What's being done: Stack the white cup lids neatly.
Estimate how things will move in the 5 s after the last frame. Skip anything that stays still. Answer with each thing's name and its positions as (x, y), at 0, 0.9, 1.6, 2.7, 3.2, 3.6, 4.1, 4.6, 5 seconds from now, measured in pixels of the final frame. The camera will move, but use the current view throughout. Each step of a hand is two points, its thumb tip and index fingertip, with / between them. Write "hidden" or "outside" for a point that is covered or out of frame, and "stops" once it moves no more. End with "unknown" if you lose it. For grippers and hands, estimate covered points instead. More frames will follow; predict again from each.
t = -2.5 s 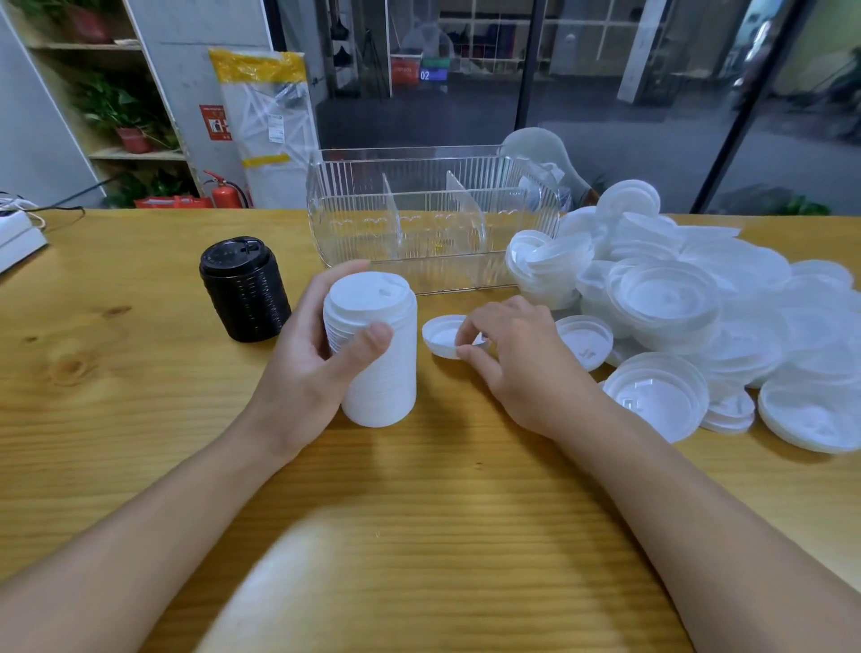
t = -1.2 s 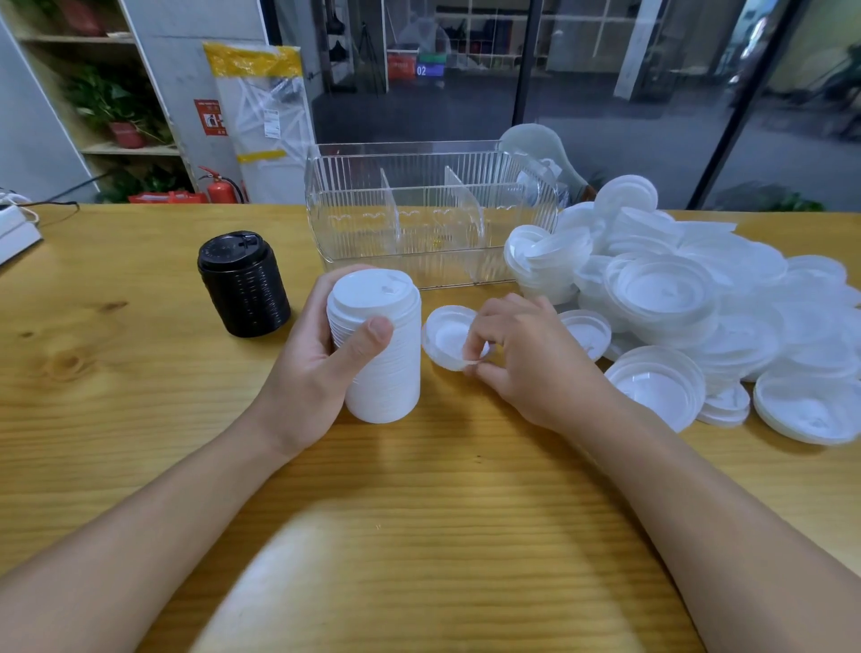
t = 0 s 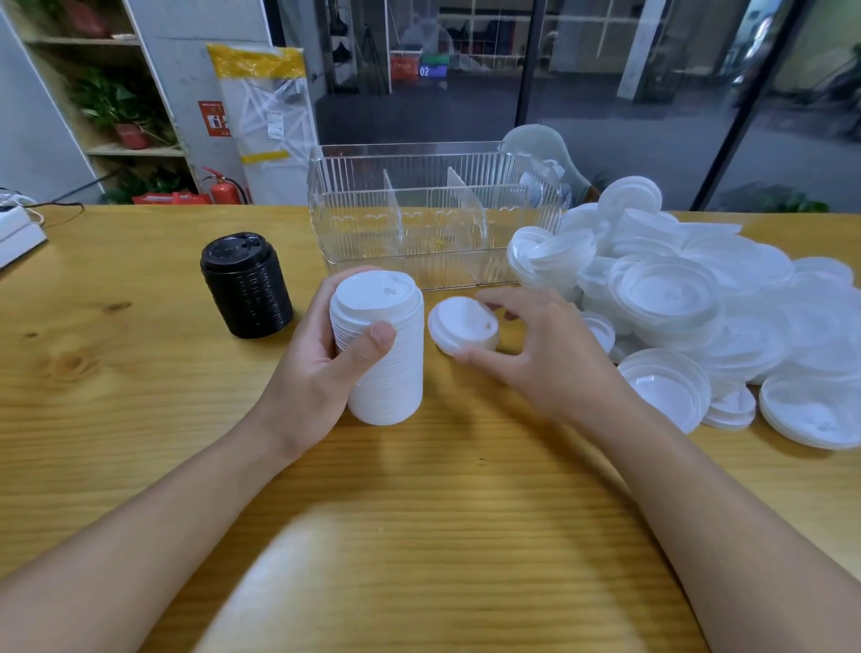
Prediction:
tall stack of white cup lids: (379, 350) (423, 365) (402, 355) (396, 354) (422, 371) (423, 370) (425, 373) (420, 367) (420, 358)
white cup lid: (463, 324) (422, 307) (400, 297) (393, 294) hidden hidden hidden hidden hidden
white cup lid: hidden (479, 327) (465, 337) (461, 346) (422, 307) (426, 306) (427, 310) (422, 306) (420, 296)
white cup lid: (595, 331) (595, 331) (595, 331) (595, 331) (595, 331) (595, 331) (595, 331) (568, 340) (553, 345)
left hand: (390, 324)/(383, 281) (443, 352)/(428, 296) (418, 341)/(400, 277) (410, 324)/(396, 283) (425, 350)/(432, 301) (427, 351)/(434, 301) (433, 354)/(436, 305) (427, 341)/(426, 300) (431, 333)/(422, 293)
right hand: (459, 352)/(474, 304) (437, 324)/(429, 296) (460, 359)/(469, 359) (453, 357)/(474, 306) (450, 322)/(430, 278) (444, 315)/(436, 275) (444, 322)/(426, 285) (483, 311)/(478, 308) (545, 347)/(558, 348)

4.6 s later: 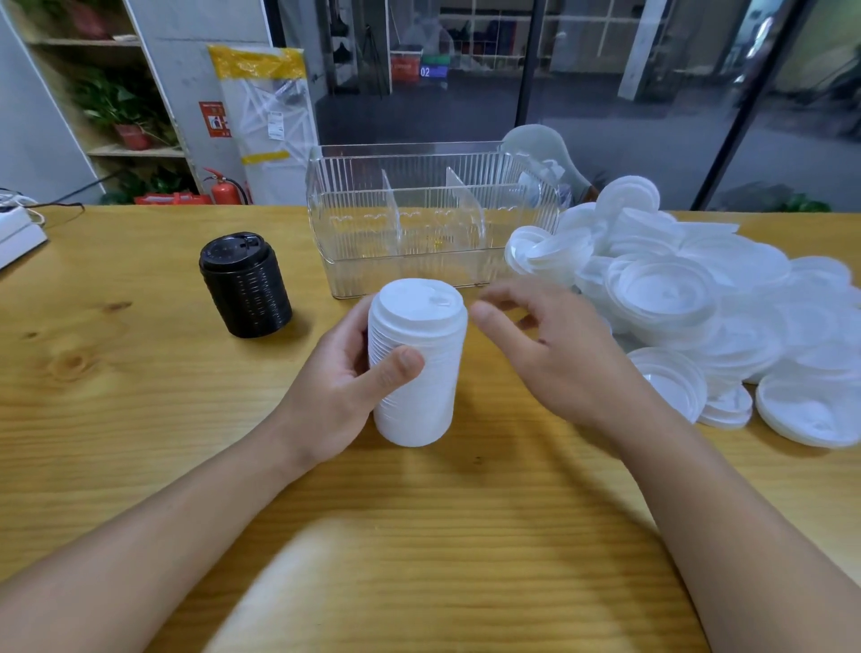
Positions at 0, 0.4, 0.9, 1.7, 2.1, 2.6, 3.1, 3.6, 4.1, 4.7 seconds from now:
tall stack of white cup lids: (417, 365) (415, 357) (454, 351) (429, 354) (422, 352) (437, 363) (437, 363) (438, 364) (350, 303) (315, 281)
white cup lid: (418, 304) (416, 294) (464, 290) (436, 295) (419, 291) (437, 301) hidden hidden hidden hidden
white cup lid: (561, 340) (551, 344) (550, 349) (504, 385) (502, 379) (530, 280) (439, 296) (439, 303) (343, 244) (310, 227)
left hand: (423, 339)/(424, 299) (427, 331)/(420, 292) (476, 329)/(463, 293) (447, 334)/(435, 293) (432, 328)/(421, 291) (447, 339)/(441, 296) (444, 337)/(442, 283) (462, 383)/(441, 298) (350, 350)/(309, 338) (354, 354)/(357, 375)
right hand: (480, 310)/(475, 307) (542, 346)/(555, 347) (579, 376)/(558, 364) (512, 371)/(522, 351) (495, 387)/(513, 346) (539, 279)/(551, 246) (480, 308)/(468, 253) (479, 340)/(476, 292) (341, 330)/(368, 325) (377, 367)/(387, 329)

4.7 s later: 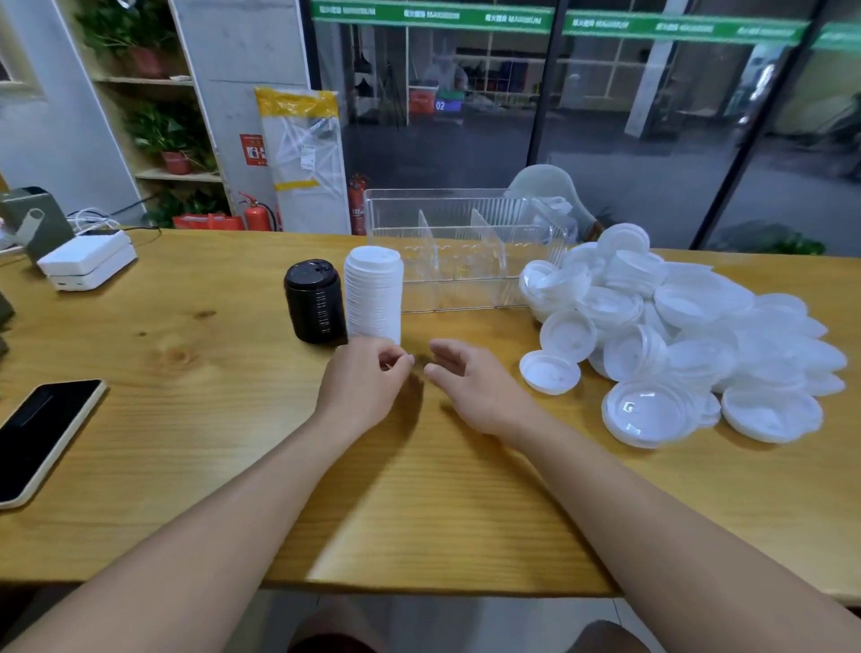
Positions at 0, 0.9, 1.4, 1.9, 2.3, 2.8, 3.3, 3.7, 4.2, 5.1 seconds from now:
white cup lid: (648, 411) (632, 407) (529, 358) (549, 344) (533, 375) (520, 416) (529, 421) (528, 422) (536, 429) (536, 429)
white cup lid: hidden hidden hidden hidden hidden (533, 362) (546, 355) (532, 368) (562, 348) (513, 378)
left hand: (406, 357)/(407, 374) (600, 427)/(609, 398) (513, 375)/(513, 360) (519, 362)/(524, 378) (526, 413)/(541, 350) (520, 463)/(522, 404) (525, 431)/(518, 410) (521, 429)/(519, 409) (495, 387)/(496, 355) (510, 408)/(510, 356)
right hand: (426, 367)/(431, 339) (652, 438)/(649, 438) (545, 380)/(542, 377) (537, 377)/(565, 326) (528, 410)/(535, 357) (552, 385)/(547, 376) (539, 392)/(556, 389) (529, 395)/(553, 405) (581, 352)/(571, 344) (550, 387)/(541, 375)

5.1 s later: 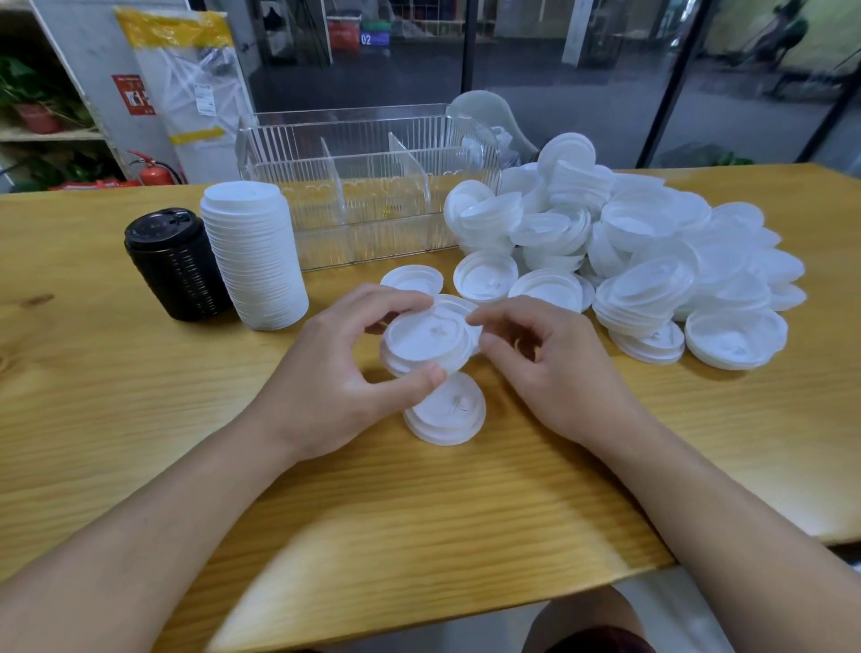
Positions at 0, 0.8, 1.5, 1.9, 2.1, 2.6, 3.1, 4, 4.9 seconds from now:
white cup lid: (426, 339) (446, 395) (449, 409) (449, 409) (449, 409) hidden hidden hidden hidden
white cup lid: (465, 318) (460, 322) (474, 302) (437, 330) (431, 334) (439, 391) (449, 396) (456, 406) (443, 387)
white cup lid: hidden hidden (459, 346) (458, 339) (458, 336) (457, 329) (455, 326) (464, 322) (468, 293)
left hand: (435, 376)/(430, 308) (443, 428)/(464, 359) (435, 373)/(434, 328) (457, 388)/(435, 289) (454, 381)/(434, 290) (437, 431)/(464, 353) (446, 431)/(476, 361) (449, 442)/(479, 372) (436, 355)/(431, 295)
right hand: (487, 340)/(476, 327) (474, 357)/(475, 353) (517, 300)/(500, 295) (478, 345)/(470, 338) (474, 356)/(474, 352) (475, 365)/(471, 339) (475, 364)/(469, 359) (487, 334)/(488, 340) (510, 300)/(500, 295)

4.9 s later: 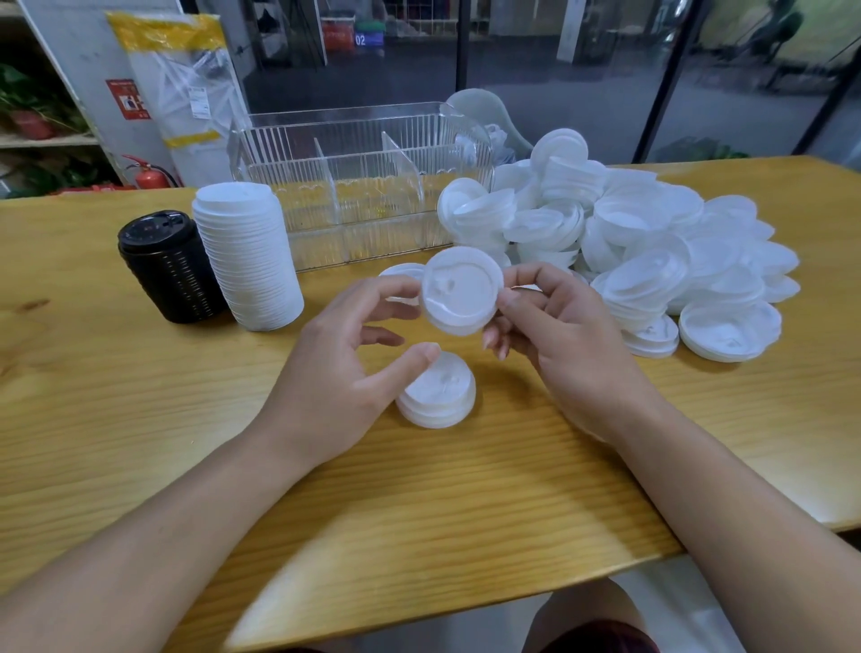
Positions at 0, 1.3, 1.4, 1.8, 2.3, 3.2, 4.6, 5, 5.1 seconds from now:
white cup lid: (461, 289) (426, 371) (433, 377) (436, 373) (436, 373) (425, 367) (426, 378) stops
white cup lid: (540, 290) (540, 290) (540, 290) (540, 290) (540, 290) (540, 290) (459, 298) (462, 311) (453, 319)
left hand: (429, 351)/(423, 292) (414, 399)/(433, 339) (417, 402)/(438, 340) (428, 422)/(439, 299) (451, 427)/(437, 272) (442, 405)/(430, 325) (447, 408)/(440, 334) (420, 342)/(414, 267) (428, 356)/(425, 270)
right hand: (503, 295)/(493, 291) (443, 413)/(450, 287) (440, 434)/(438, 307) (446, 396)/(448, 304) (445, 397)/(449, 332) (462, 352)/(472, 309) (461, 329)/(473, 324) (486, 290)/(486, 262) (485, 292)/(482, 277)

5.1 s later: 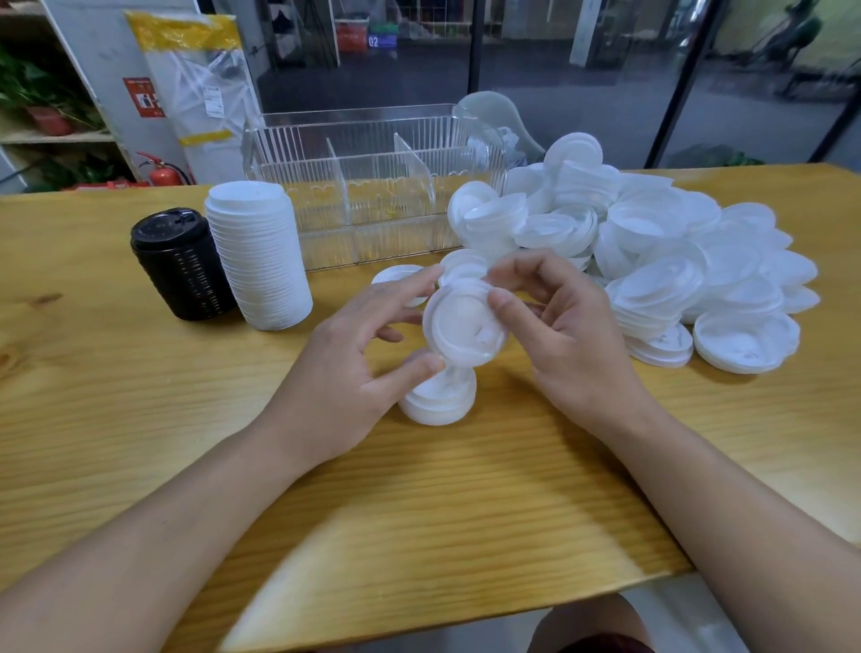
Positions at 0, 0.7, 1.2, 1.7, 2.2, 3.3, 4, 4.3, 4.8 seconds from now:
white cup lid: (464, 323) (453, 343) (438, 370) (437, 376) (437, 376) (437, 376) (437, 376) (437, 376) hidden
white cup lid: hidden (472, 294) (472, 294) (473, 307) (466, 311) (470, 310) (481, 319) (450, 329) (438, 368)
left hand: (438, 361)/(436, 273) (449, 438)/(432, 285) (447, 426)/(419, 276) (447, 417)/(446, 343) (455, 419)/(448, 350) (455, 411)/(450, 351) (455, 425)/(459, 346) (449, 425)/(441, 326) (447, 427)/(443, 329)
right hand: (497, 297)/(494, 282) (458, 373)/(465, 320) (440, 396)/(437, 341) (510, 341)/(495, 308) (474, 344)/(484, 342) (484, 331)/(495, 323) (467, 342)/(487, 291) (464, 353)/(474, 290) (454, 395)/(453, 329)

